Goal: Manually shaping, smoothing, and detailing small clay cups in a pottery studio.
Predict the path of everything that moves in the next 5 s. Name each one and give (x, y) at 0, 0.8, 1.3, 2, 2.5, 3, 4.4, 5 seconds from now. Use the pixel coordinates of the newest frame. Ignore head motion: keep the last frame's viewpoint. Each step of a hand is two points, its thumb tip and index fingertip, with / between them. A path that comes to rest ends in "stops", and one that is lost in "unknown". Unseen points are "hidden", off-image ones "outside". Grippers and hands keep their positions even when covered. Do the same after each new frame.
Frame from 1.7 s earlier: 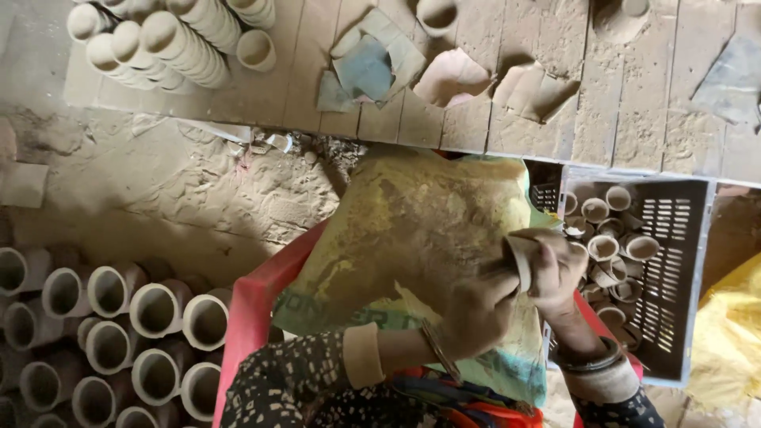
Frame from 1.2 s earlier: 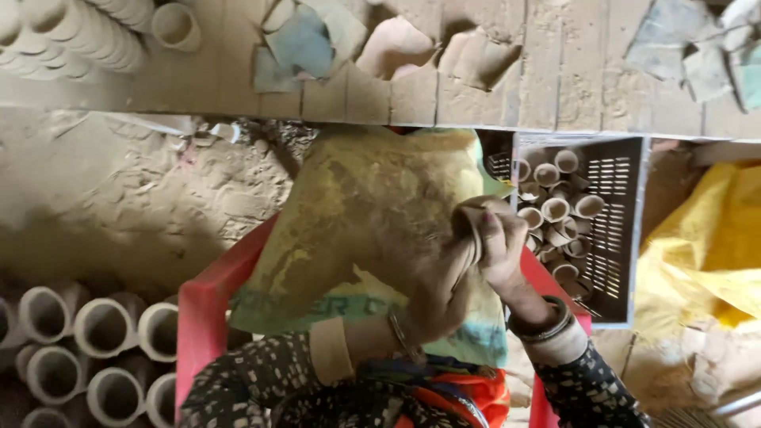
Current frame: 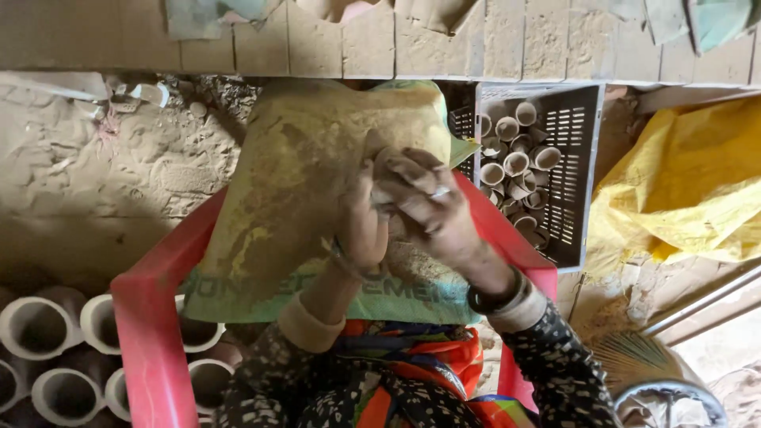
small ribbed clay cup: (392, 184) (469, 183) (467, 182) (491, 177) (493, 159) (477, 150) (449, 170) (437, 165)
torn gray sandpaper piece: (376, 155) (339, 168) (360, 193) (414, 169) (359, 72) (477, 98) outside hidden
pink sandpaper piece: (339, 8) (339, 8) (339, 8) (339, 8) (339, 8) (339, 8) hidden outside
left hand: (360, 172)/(373, 148) (311, 164)/(331, 143) (348, 193)/(352, 182) (404, 186)/(409, 164) (355, 102)/(365, 73) (454, 131)/(480, 103) (357, 32)/outside outside
right hand: (431, 196)/(436, 191) (488, 152)/(447, 157) (502, 133)/(441, 151) (525, 138)/(463, 152) (524, 133)/(473, 137) (505, 126)/(469, 124) (484, 143)/(457, 141) (470, 139)/(447, 136)

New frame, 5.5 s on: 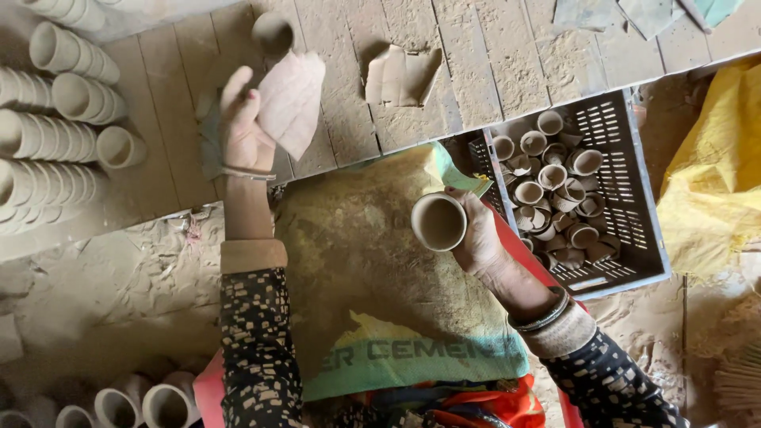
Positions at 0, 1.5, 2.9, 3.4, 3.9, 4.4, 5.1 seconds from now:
small ribbed clay cup: (439, 221) (435, 222) (444, 217) (457, 237) (462, 231) (459, 228) (457, 243)
pink sandpaper piece: (291, 102) (280, 128) (397, 207) (413, 237) (464, 272) (431, 256) (396, 248)
left hand: (250, 95)/(248, 75) (276, 136)/(270, 130) (390, 228)/(393, 203) (449, 275)/(463, 252) (451, 305)/(452, 295) (454, 298)/(472, 271) (417, 282)/(428, 259)
right hand: (460, 192)/(440, 194) (459, 192)/(438, 195) (472, 186)/(448, 188) (477, 205)/(441, 209) (478, 204)/(441, 208) (479, 201)/(452, 204) (477, 212)/(439, 217)

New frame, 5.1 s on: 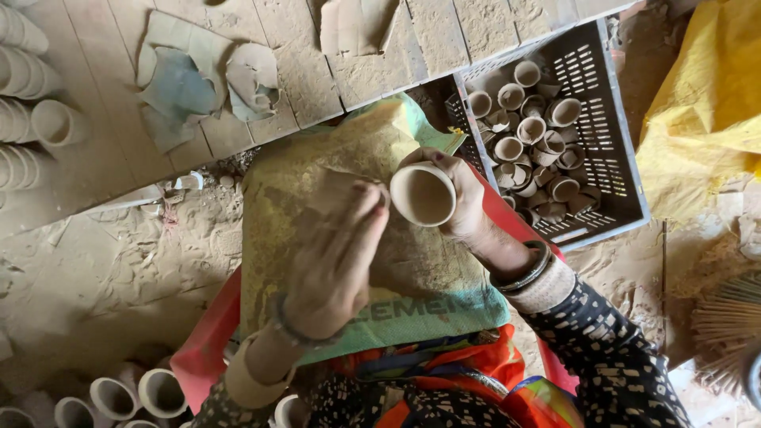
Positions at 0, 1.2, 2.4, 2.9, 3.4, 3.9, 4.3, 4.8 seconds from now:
pink sandpaper piece: (351, 196) (378, 199) (400, 200) (329, 198) (344, 190) (389, 235) (390, 205) (394, 203)
left hand: (382, 234)/(388, 208) (414, 235)/(426, 214) (415, 220)/(424, 209) (321, 218)/(337, 200) (370, 237)/(381, 217) (417, 242)/(427, 231) (409, 233)/(411, 204) (416, 228)/(425, 209)
right hand: (440, 161)/(404, 171) (420, 175)/(407, 176) (413, 181)/(405, 175) (436, 164)/(414, 165) (434, 159)/(397, 184) (424, 187)/(406, 177) (411, 165)/(403, 180) (411, 163)/(405, 180)

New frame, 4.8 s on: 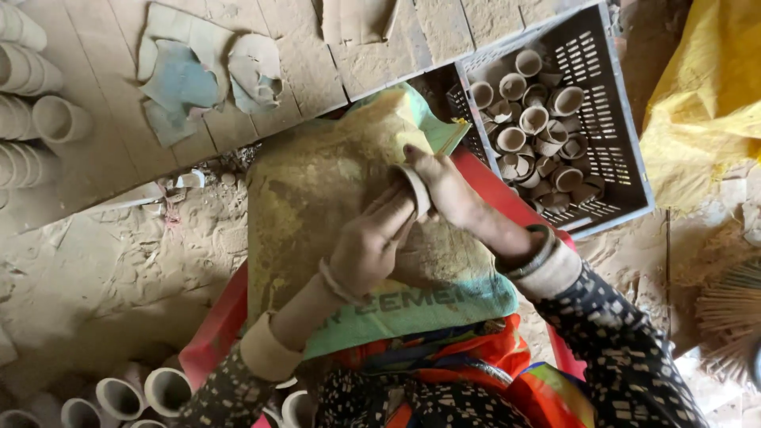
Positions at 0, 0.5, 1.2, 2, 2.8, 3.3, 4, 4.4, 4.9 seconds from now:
small ribbed clay cup: (414, 190) (408, 181) (438, 180) (371, 232) (350, 245) (228, 280) (283, 242) (342, 251) (337, 259)
pink sandpaper piece: (395, 202) (385, 213) (319, 215) (367, 237) (189, 237) (213, 263) (260, 258) (267, 260) (271, 284)
left hand: (417, 226)/(425, 206) (393, 217)/(410, 208) (325, 224)/(312, 181) (339, 218)/(352, 200) (139, 249)/(159, 218) (182, 263)/(212, 225) (208, 245)/(239, 208) (210, 249)/(243, 210) (216, 283)/(248, 233)
right hand: (409, 162)/(404, 179) (418, 162)/(406, 169) (452, 134)/(405, 190) (395, 245)/(373, 226) (347, 202)/(309, 218) (258, 282)/(226, 287) (288, 229)/(266, 202) (351, 219)/(319, 215) (351, 213)/(313, 224)

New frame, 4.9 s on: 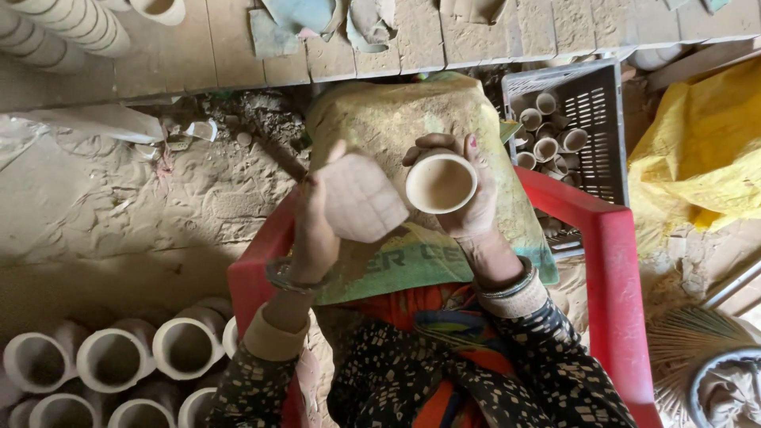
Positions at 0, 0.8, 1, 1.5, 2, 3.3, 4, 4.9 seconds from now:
small ribbed clay cup: (441, 183) (413, 202) (411, 207) (414, 207) (417, 208) (441, 175) (424, 183) (432, 202)
pink sandpaper piece: (360, 199) (380, 197) (381, 198) (384, 207) (387, 208) (376, 187) (385, 194) (397, 182)
left hand: (314, 180)/(342, 144) (405, 197)/(394, 167) (403, 199)/(397, 167) (404, 205)/(400, 172) (404, 208)/(401, 175) (358, 201)/(360, 167) (390, 224)/(384, 176) (436, 223)/(422, 180)
right hand: (475, 138)/(426, 144) (443, 170)/(408, 171) (434, 175)/(398, 178) (434, 177)/(400, 180) (415, 192)/(410, 177) (473, 171)/(421, 162) (446, 166)/(403, 169) (434, 197)/(421, 191)

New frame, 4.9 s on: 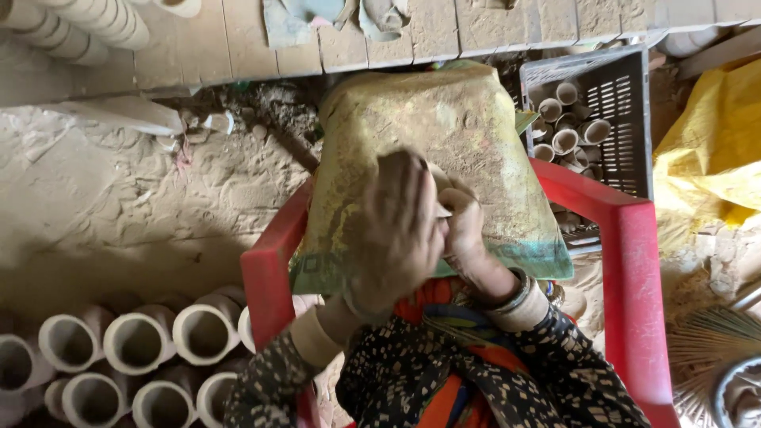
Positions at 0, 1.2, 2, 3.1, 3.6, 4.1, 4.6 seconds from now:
small ribbed clay cup: (440, 200) (449, 182) (403, 196) (453, 194) (449, 193) (451, 198) (440, 211)
pink sandpaper piece: (404, 178) (422, 201) (378, 199) (358, 173) (409, 196) (414, 202) (417, 189)
left hand: (443, 220)/(430, 176) (439, 233)/(419, 186) (390, 225)/(368, 184) (343, 198)/(340, 164) (442, 239)/(437, 195) (435, 223)/(429, 188) (409, 206)/(413, 171)
right hand: (442, 194)/(429, 188) (445, 196)/(450, 196) (420, 208)/(414, 176) (453, 179)/(428, 176) (448, 201)/(442, 178) (456, 205)/(449, 192) (442, 211)/(436, 193)

